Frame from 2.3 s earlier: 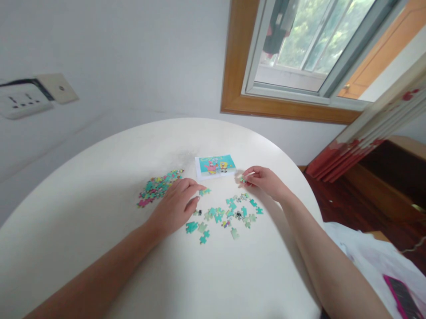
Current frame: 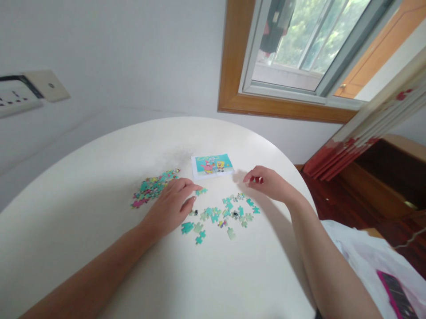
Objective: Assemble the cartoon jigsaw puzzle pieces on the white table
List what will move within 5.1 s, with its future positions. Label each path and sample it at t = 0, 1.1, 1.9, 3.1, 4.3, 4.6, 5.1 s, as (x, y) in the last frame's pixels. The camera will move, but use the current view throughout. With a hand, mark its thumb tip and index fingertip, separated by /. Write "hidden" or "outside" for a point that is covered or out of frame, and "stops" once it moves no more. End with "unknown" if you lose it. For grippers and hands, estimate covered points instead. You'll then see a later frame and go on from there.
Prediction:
right hand: (252, 185)/(245, 185) (246, 208)/(238, 210) (224, 205)/(212, 204) (222, 208)/(215, 204) (225, 201)/(216, 197) (232, 195)/(218, 195) (226, 199)/(220, 198)

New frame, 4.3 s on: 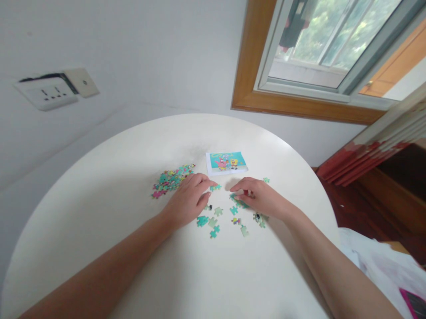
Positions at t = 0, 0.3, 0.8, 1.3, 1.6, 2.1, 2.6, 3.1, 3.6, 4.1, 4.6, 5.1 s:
left hand: (208, 193)/(217, 187) (207, 193)/(216, 187) (208, 193)/(217, 187) (205, 191)/(215, 185) (205, 191)/(216, 185) (205, 190)/(215, 185) (205, 191)/(216, 185) (206, 192)/(216, 186) (197, 185)/(207, 178) (167, 176)/(167, 173) (158, 174)/(159, 171) (167, 180)/(163, 169)
right hand: (240, 197)/(230, 193) (246, 192)/(232, 191) (240, 196)/(233, 194) (242, 196)/(236, 197) (242, 209)/(233, 207) (238, 213)/(234, 211) (238, 210)/(231, 207) (237, 211)/(233, 211) (237, 199)/(234, 201) (248, 181)/(244, 183) stops

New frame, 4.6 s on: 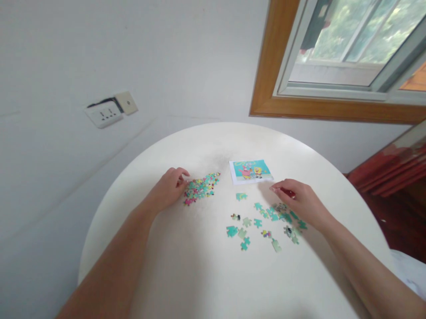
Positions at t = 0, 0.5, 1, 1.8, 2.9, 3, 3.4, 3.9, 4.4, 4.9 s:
pale green puzzle piece: hidden hidden hidden hidden (198, 186) (197, 184) (218, 169) (255, 186) (252, 184) (256, 185)
left hand: (188, 181)/(188, 178) (196, 187)/(191, 176) (192, 187)/(190, 177) (185, 187)/(188, 175) (188, 183)/(188, 174) (188, 183)/(188, 174) (191, 185)/(189, 174) (225, 189)/(232, 186) (247, 213)/(252, 198) (245, 218)/(245, 197)
right hand: (276, 191)/(271, 192) (276, 191)/(272, 193) (273, 193)/(269, 194) (204, 203)/(196, 196) (200, 194)/(196, 194) (199, 190)/(195, 190) (219, 172)/(222, 173) (259, 188)/(258, 191) (263, 187)/(254, 185) (262, 189)/(259, 187)

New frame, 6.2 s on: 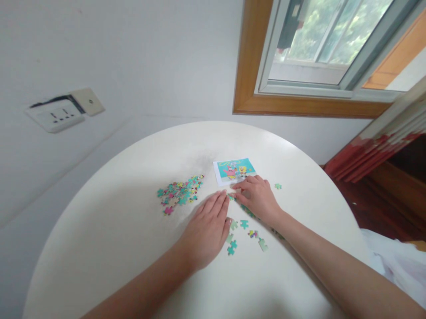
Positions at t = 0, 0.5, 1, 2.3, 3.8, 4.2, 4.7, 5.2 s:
turquoise green puzzle piece: hidden hidden hidden (250, 209) (241, 192) stops
left hand: (230, 220)/(230, 200) (230, 219)/(231, 201) (230, 214)/(230, 200) (219, 198)/(229, 195) (221, 199)/(231, 197) (221, 199)/(232, 196) (222, 203)/(234, 200) (223, 203)/(233, 200)
right hand: (236, 193)/(233, 190) (243, 203)/(236, 201) (239, 207)/(236, 207) (253, 217)/(249, 214) (247, 191)/(241, 192) (241, 192)/(239, 194) (242, 192)/(239, 193) (247, 194)/(239, 190)

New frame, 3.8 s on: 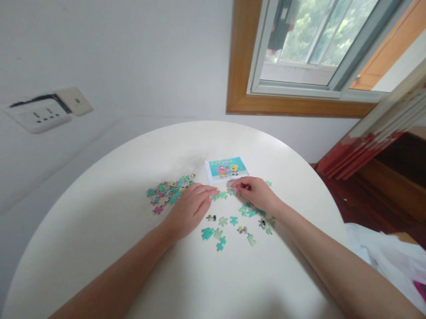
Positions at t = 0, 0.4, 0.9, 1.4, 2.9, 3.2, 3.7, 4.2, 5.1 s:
turquoise green puzzle piece: (232, 191) (230, 191) (229, 192) (230, 192) (247, 189) (251, 191) hidden hidden (252, 191)
right hand: (237, 190)/(232, 191) (232, 190)/(229, 192) (233, 190)/(230, 191) (237, 192)/(230, 188) (248, 190)/(247, 190) (252, 196)/(246, 192) (247, 214)/(240, 212) (258, 194)/(251, 197) (273, 198)/(264, 200)

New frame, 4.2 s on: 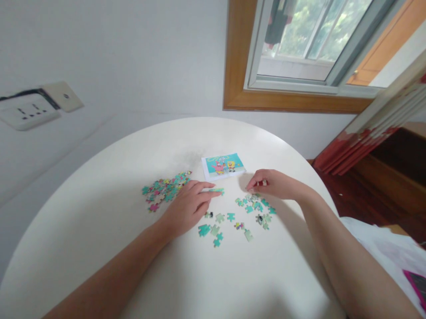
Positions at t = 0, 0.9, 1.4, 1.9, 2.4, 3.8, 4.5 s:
light green puzzle piece: (265, 179) (265, 179) (265, 179) (265, 179) (266, 178) (223, 189) (226, 190)
left hand: (207, 199)/(221, 196) (206, 196)/(219, 191) (206, 196)/(215, 189) (206, 195)/(215, 188) (206, 196)/(215, 188) (206, 199)/(221, 195) (206, 199)/(222, 195)
right hand: (255, 190)/(248, 193) (270, 194)/(261, 196) (272, 200)/(261, 203) (282, 177)/(275, 178) (269, 180)/(267, 179) (226, 187)/(226, 191) (247, 189)/(228, 189)

